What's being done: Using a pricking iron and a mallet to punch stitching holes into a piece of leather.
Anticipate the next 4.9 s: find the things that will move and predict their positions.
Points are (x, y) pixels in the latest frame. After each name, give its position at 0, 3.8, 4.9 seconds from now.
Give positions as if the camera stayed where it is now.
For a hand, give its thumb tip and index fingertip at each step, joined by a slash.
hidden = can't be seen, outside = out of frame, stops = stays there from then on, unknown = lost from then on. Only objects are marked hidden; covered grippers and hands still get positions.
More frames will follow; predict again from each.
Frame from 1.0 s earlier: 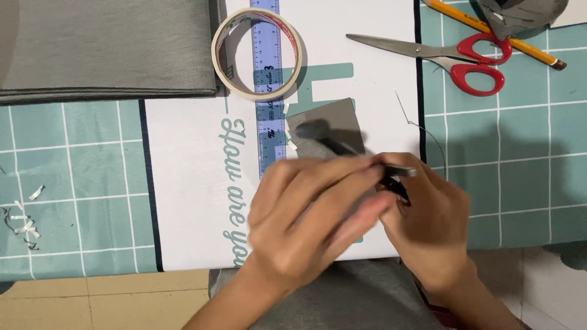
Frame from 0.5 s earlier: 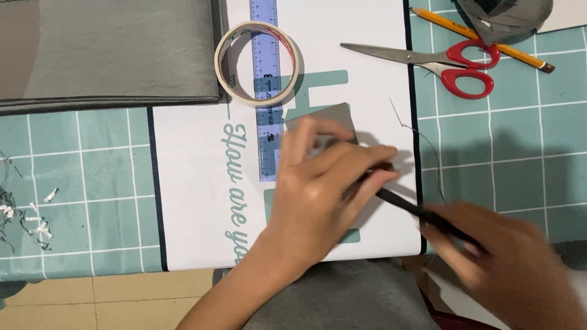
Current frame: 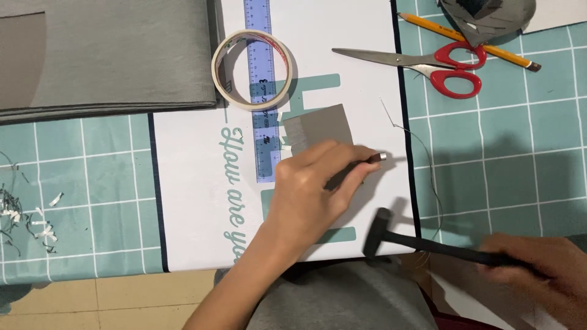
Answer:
black mallet: (431, 247) outside (354, 133)
metal pricking iron: (374, 159) (380, 159) (396, 153)
left hand: (374, 164)/(370, 156) (374, 169)/(373, 158) (340, 189)/(354, 169)
right hand: (488, 261)/(479, 277) (520, 229)/(544, 248) (366, 158)/(375, 160)

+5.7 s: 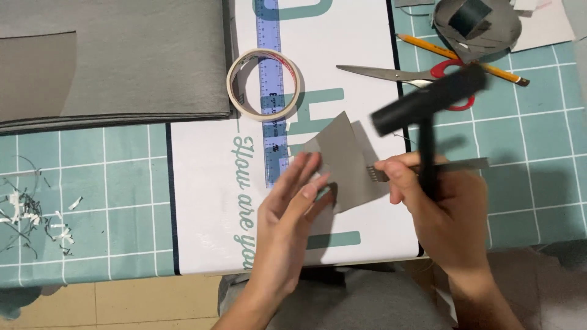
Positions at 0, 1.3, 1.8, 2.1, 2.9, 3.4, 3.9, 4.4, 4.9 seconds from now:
black mallet: (427, 128) (367, 180) (375, 174) (371, 176) (360, 164) (353, 175) (381, 132) (490, 162) (434, 198)
metal pricking iron: (427, 169) (410, 192) (408, 191) (405, 192) (408, 181) (389, 177) (370, 172) (377, 169) (378, 167)
small gray leather rectangle: (347, 165) (316, 177) (318, 176) (312, 175) (336, 161) (325, 153) stops
left hand: (312, 185)/(300, 150) (330, 183)/(323, 187) (334, 178)/(335, 181) (332, 181)/(330, 177) (332, 171)/(275, 120) (300, 176)/(282, 139) (387, 176)/(370, 138) (375, 176)/(377, 165) (374, 177)/(378, 165)
right hand: (397, 162)/(391, 192) (381, 179)/(371, 181) (373, 177)/(369, 182) (370, 179)/(370, 180) (380, 173)/(382, 165) (360, 187)/(389, 145) (377, 170)/(368, 153) (503, 206)/(475, 205) (490, 238)/(491, 238)

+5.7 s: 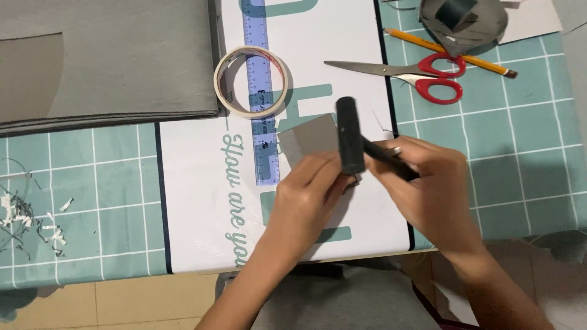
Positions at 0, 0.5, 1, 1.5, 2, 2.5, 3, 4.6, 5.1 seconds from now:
black mallet: (371, 149) (444, 114) (403, 132) (399, 130) (390, 134) (375, 151) (347, 152) (433, 195) (438, 192)
metal pricking iron: (383, 154) (423, 153) (401, 164) (399, 163) (397, 164) (397, 169) (384, 173) (367, 172) (369, 175)
left hand: (349, 176)/(352, 166) (334, 189)/(344, 179) (340, 190)/(342, 177) (340, 190)/(341, 178) (340, 189)/(341, 177) (342, 189)/(342, 178) (341, 191)/(339, 179) (366, 182)/(364, 172) (366, 186)/(365, 173)
right hand: (367, 157)/(375, 171) (406, 146)/(394, 153) (386, 157)/(378, 169) (384, 156)/(378, 164) (377, 160)/(378, 171) (372, 171)/(389, 189) (367, 173)/(371, 170) (480, 231)/(473, 223) unknown

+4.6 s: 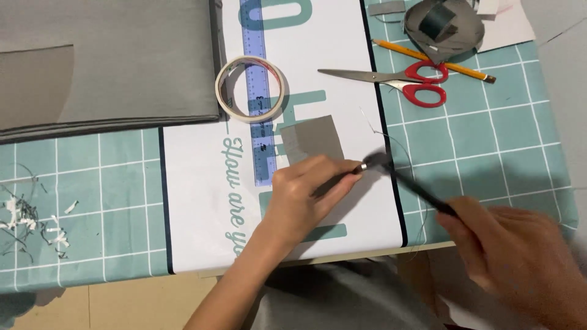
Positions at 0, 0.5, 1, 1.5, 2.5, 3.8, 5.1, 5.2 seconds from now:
black mallet: (422, 192) (427, 189) (432, 186) (437, 183) (445, 137) stops
metal pricking iron: (358, 169) (359, 171) (355, 174) (354, 176) (361, 168) (377, 169) (419, 173) (423, 169)
small gray leather rectangle: (314, 148) (314, 148) (314, 148) (314, 148) (314, 148) (311, 160) (331, 154) (327, 155)
left hand: (357, 178)/(355, 168) (357, 182)/(356, 170) (357, 182)/(357, 168) (356, 181)/(355, 171) (354, 177)/(355, 170) (314, 199)/(327, 192) (302, 172)/(278, 129) (327, 192)/(318, 177)

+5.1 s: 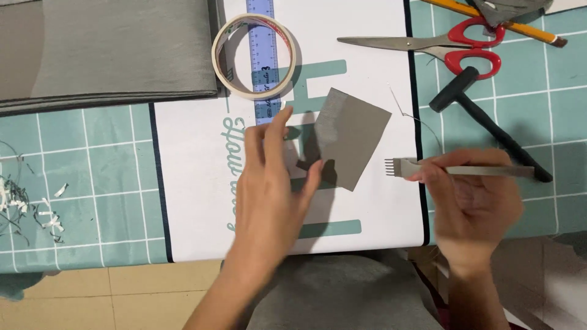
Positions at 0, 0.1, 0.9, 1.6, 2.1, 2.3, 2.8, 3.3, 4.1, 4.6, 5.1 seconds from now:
metal pricking iron: (459, 170) (464, 165) (394, 152) (380, 129) (376, 135) (376, 136) (375, 135) (377, 139) (373, 144) (384, 144) (399, 141)
small gray leather rectangle: (349, 138) (345, 140) (347, 124) (353, 113) (353, 113) (353, 113) (353, 113) (353, 113) (353, 113) (353, 113) (346, 126)
left hand: (315, 160)/(287, 109) (344, 186)/(333, 169) (316, 186)/(311, 167) (319, 180)/(315, 163) (319, 177)/(311, 161) (318, 176)/(312, 161) (323, 181)/(326, 161) (324, 182)/(327, 160) (328, 186)/(326, 162) (328, 184)/(324, 160) (325, 188)/(323, 166)
right hand: (426, 165)/(434, 168) (434, 160)/(445, 158) (393, 147)/(372, 161) (373, 122)/(358, 136) (369, 129)/(357, 146) (369, 129)/(357, 145) (370, 128)/(356, 148) (370, 134)/(360, 150) (358, 141)/(360, 143) (354, 148)/(362, 162) (372, 137)/(379, 137)

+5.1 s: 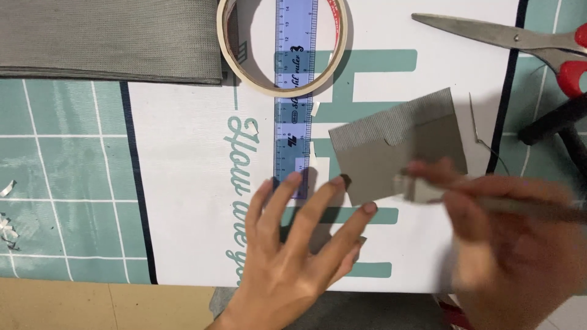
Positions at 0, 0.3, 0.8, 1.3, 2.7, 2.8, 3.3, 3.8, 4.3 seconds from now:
metal pricking iron: (491, 202) (462, 243) (465, 133) (458, 122) (478, 133) (477, 135) (478, 140) (475, 155) (460, 169)
small gray leather rectangle: (399, 147) (397, 178) (379, 211) (383, 210) (352, 190) stops
left hand: (361, 232)/(365, 206) (358, 229)/(336, 179) (374, 248)/(344, 255) (394, 260)/(378, 225) (387, 249)/(385, 184) stops
right hand: (446, 183)/(456, 184) (423, 231)/(433, 225) (431, 144)/(418, 137) (423, 133)/(411, 143) (442, 134)/(498, 118) (439, 137)/(495, 122) (443, 134)/(481, 142) (433, 148)/(496, 155) (420, 160)/(442, 177)

